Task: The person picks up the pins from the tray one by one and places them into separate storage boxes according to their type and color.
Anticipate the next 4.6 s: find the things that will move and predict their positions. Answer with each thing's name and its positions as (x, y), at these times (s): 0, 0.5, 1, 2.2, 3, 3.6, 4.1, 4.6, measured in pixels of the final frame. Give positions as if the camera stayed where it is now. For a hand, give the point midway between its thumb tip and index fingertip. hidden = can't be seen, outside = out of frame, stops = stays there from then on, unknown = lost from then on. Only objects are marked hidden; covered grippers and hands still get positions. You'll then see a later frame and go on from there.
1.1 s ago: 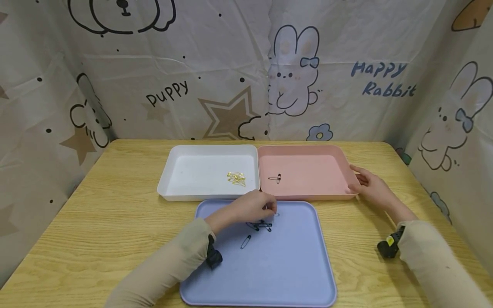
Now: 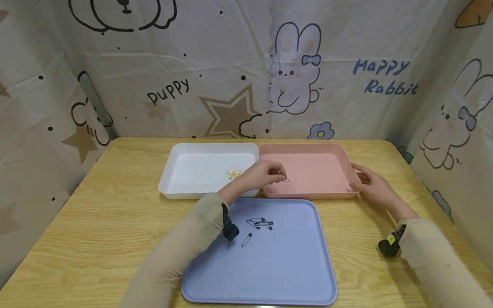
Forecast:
black safety pin: (286, 180) (287, 174) (290, 170) hidden (277, 176) stops
left hand: (284, 178) (284, 173) (287, 169) (277, 171) (271, 184) (269, 203) (269, 216) (266, 221)

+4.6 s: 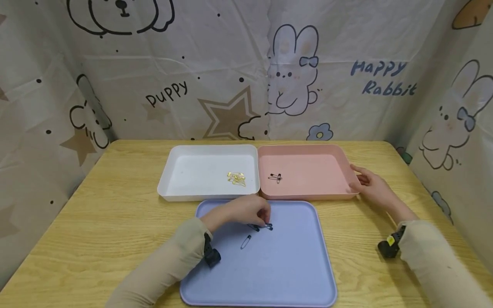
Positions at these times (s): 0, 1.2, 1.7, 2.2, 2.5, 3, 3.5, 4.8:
black safety pin: (267, 224) (276, 208) (282, 201) (283, 188) (283, 183) (289, 178) (288, 177) (281, 182)
left hand: (265, 223) (274, 206) (280, 195) (281, 185) (281, 180) (285, 174) (283, 173) (273, 175)

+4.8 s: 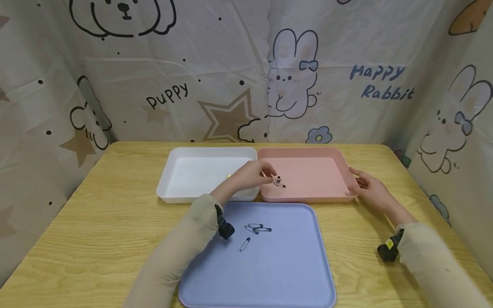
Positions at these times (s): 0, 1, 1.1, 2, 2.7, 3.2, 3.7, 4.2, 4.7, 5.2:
black safety pin: (265, 229) (265, 229) (265, 229) (267, 229) (268, 231) (269, 229) (269, 233) (274, 227) (276, 222) (283, 214)
left hand: (273, 178) (266, 209) (266, 212) (266, 231) (266, 231) (266, 229) (267, 231) (271, 225) (274, 221) (281, 213)

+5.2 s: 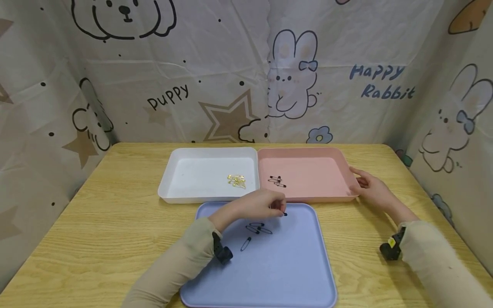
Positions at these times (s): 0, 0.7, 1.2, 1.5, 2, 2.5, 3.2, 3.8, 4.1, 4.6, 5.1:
black safety pin: (283, 213) (286, 192) (285, 184) (287, 180) (290, 180) (289, 179) (285, 179) stops
left hand: (281, 212) (283, 192) (283, 183) (285, 179) (288, 179) (287, 177) (283, 175) (284, 177) (281, 180) (271, 191) (267, 208)

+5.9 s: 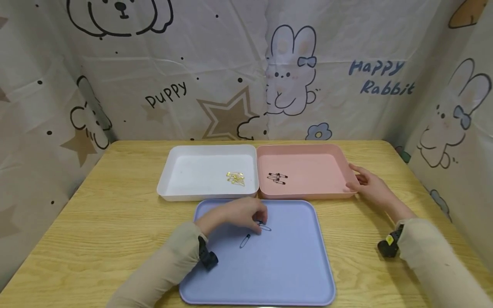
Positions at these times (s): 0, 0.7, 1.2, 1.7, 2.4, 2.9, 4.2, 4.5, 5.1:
black safety pin: (265, 228) (267, 231) (272, 220) (277, 201) (283, 180) (289, 173) (293, 168) (291, 170) (291, 173)
left hand: (262, 226) (263, 225) (268, 215) (274, 198) (280, 178) (285, 170) (290, 165) stops

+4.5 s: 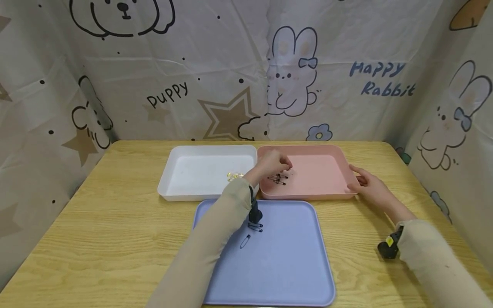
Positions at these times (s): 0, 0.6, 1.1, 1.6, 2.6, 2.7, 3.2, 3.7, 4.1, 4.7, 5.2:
left hand: (288, 166) (288, 166) (284, 168) (275, 179) (269, 214) (269, 217) (266, 226) (262, 228) (263, 226) (272, 217) (281, 201)

